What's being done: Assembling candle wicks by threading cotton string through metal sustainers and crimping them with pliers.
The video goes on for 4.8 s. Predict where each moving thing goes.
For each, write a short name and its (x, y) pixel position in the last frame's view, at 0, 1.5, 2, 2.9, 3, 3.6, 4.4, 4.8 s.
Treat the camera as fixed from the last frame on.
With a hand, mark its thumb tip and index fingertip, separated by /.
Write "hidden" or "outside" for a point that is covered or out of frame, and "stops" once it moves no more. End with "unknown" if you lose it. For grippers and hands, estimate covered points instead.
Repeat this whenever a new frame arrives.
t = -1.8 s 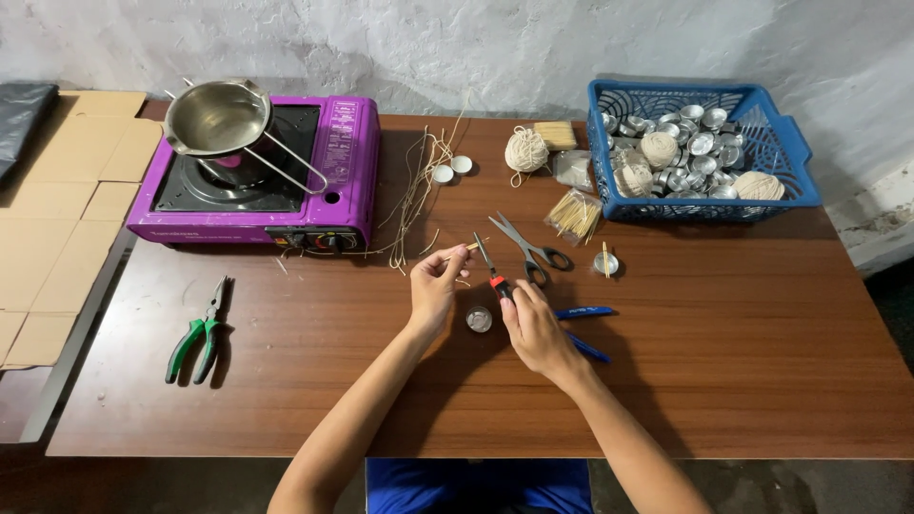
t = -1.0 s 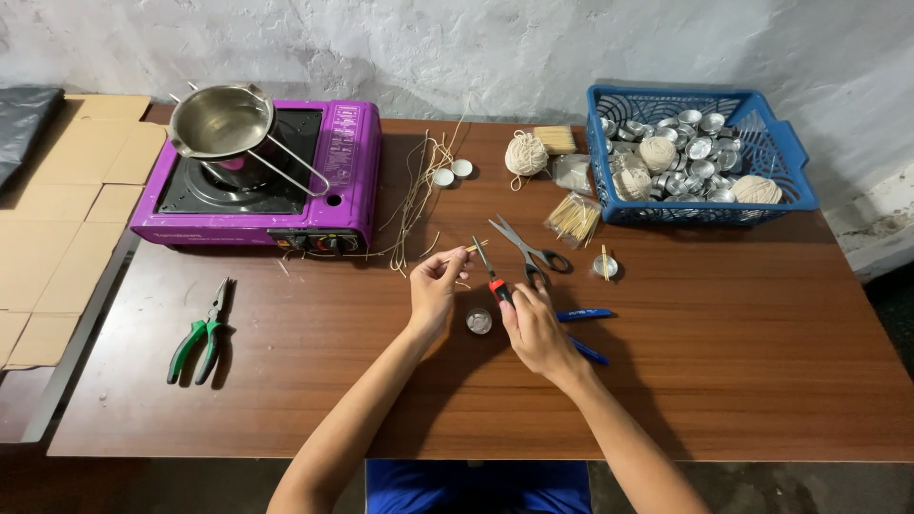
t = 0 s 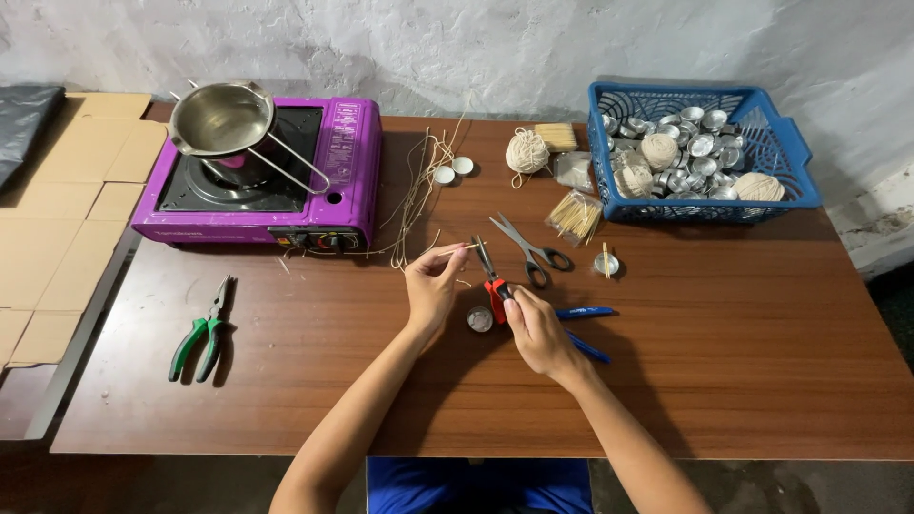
red and black pliers: (496, 287) (499, 285) (499, 284) (509, 279) (509, 279) (502, 281) (497, 280) (497, 256)
right hand: (508, 300)/(505, 317) (504, 301)/(508, 315) (504, 300)/(510, 316) (512, 299)/(521, 306) (511, 299)/(521, 305) (508, 300)/(515, 303) (496, 294)/(507, 300) (494, 274)/(514, 274)

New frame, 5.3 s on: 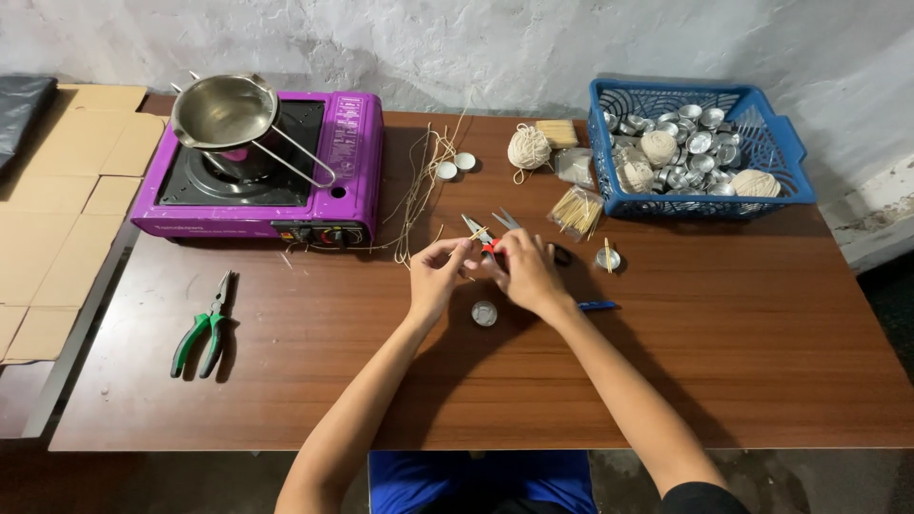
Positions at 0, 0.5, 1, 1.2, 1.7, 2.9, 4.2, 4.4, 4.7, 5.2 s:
pair of wooden toothpicks: (473, 238) (482, 248) (486, 250) (488, 250) (495, 257) (494, 261) (447, 236) (444, 233) (458, 238) (474, 249)
short thin wire piece: (468, 278) hidden hidden hidden hidden hidden (470, 277) (468, 276) (490, 261) (487, 259)
left hand: (470, 242)/(473, 241) (485, 253)/(483, 248) (486, 253)/(486, 249) (484, 255)/(486, 252) (493, 260)/(497, 263) (494, 263)/(498, 268) (452, 239)/(451, 235) (448, 234)/(445, 230) (462, 239)/(459, 236) (476, 251)/(476, 247)
right hand: (489, 271)/(500, 253) (495, 239)/(490, 235) (495, 238)/(491, 238) (494, 246)/(492, 239) (494, 251)/(491, 248) (500, 254)/(500, 256) (473, 277)/(476, 272) (472, 274)/(483, 273) (494, 268)/(495, 259) (491, 268)/(491, 258)

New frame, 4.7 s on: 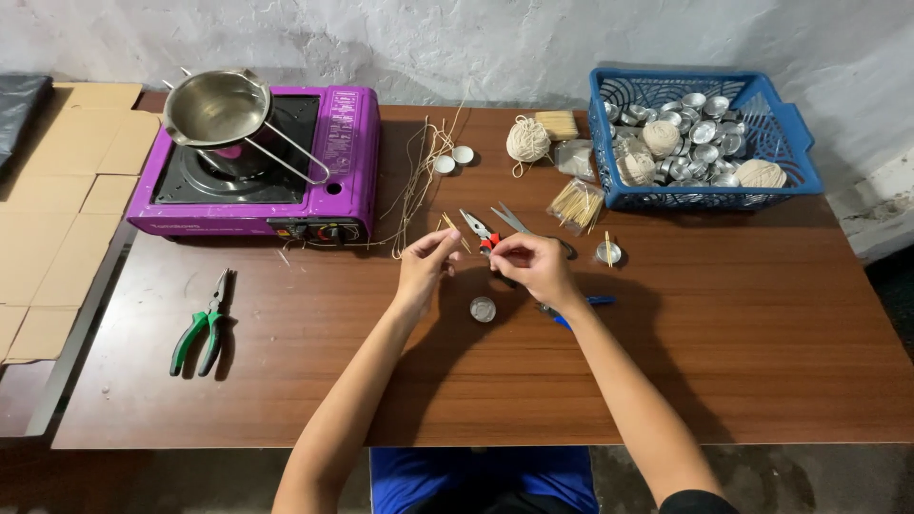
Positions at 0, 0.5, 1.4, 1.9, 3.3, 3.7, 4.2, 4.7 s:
pair of wooden toothpicks: (456, 233) (472, 243) (482, 255) (487, 260) (486, 251) stops
left hand: (459, 233)/(457, 230) (474, 245)/(474, 241) (483, 254)/(485, 251) stops

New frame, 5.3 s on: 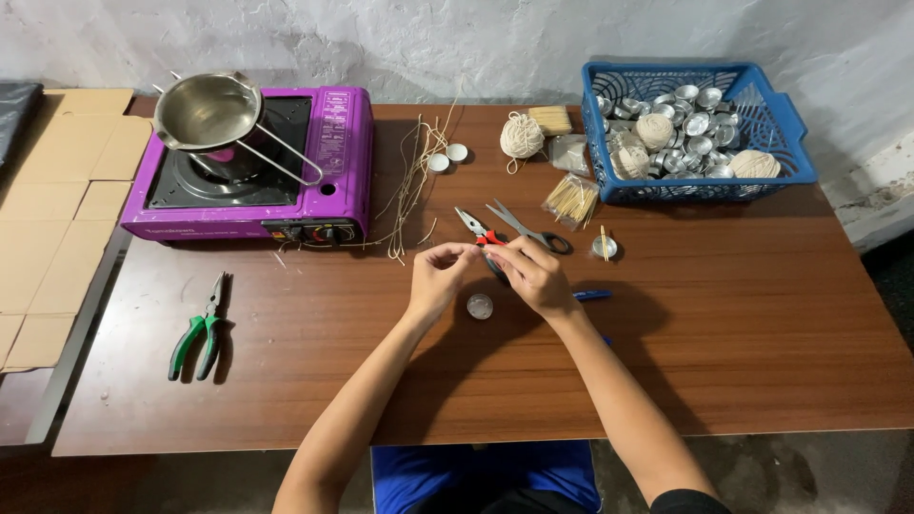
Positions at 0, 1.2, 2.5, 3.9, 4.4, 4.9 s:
pair of wooden toothpicks: (480, 250) (479, 258) (477, 256) (473, 252) (458, 244) (463, 247)
left hand: (478, 249)/(478, 248) (479, 260)/(472, 262) (468, 258)/(474, 261) (469, 244)/(473, 246) (456, 234)/(455, 233) (462, 240)/(463, 231)
right hand: (490, 252)/(485, 249) (484, 259)/(481, 255) (484, 255)/(481, 254) (482, 252)/(478, 257) (489, 274)/(504, 250) (504, 253)/(511, 257)

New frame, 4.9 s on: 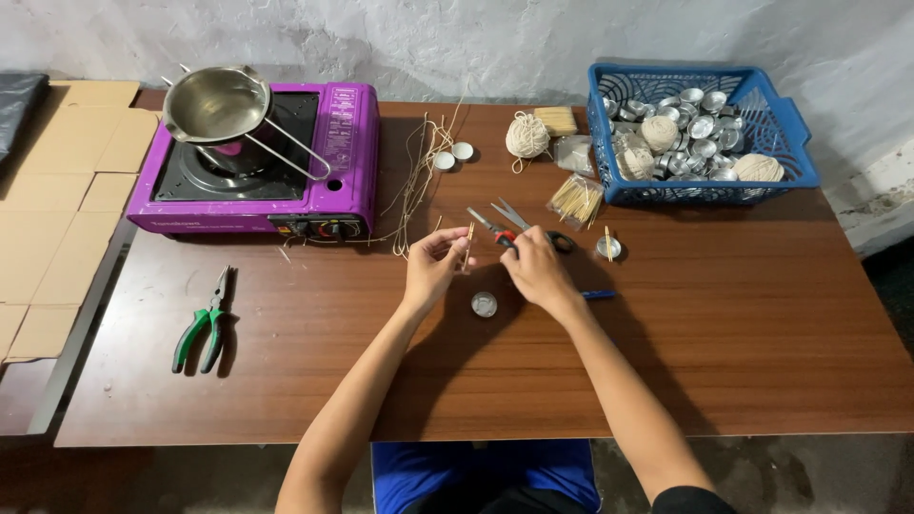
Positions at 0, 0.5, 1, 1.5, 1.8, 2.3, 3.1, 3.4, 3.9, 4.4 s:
red and black pliers: (507, 238) (529, 259) (522, 258) (522, 260) (522, 260) (519, 262) (523, 259) (522, 262) (516, 266) (512, 262)
right hand: (509, 253)/(515, 256) (540, 264)/(543, 287) (533, 268)/(531, 286) (531, 266)/(533, 281) (530, 268)/(530, 280) (528, 270)/(528, 276) (531, 270)/(526, 277) (531, 269)/(524, 282) (521, 276)/(517, 295) (522, 276)/(525, 292)

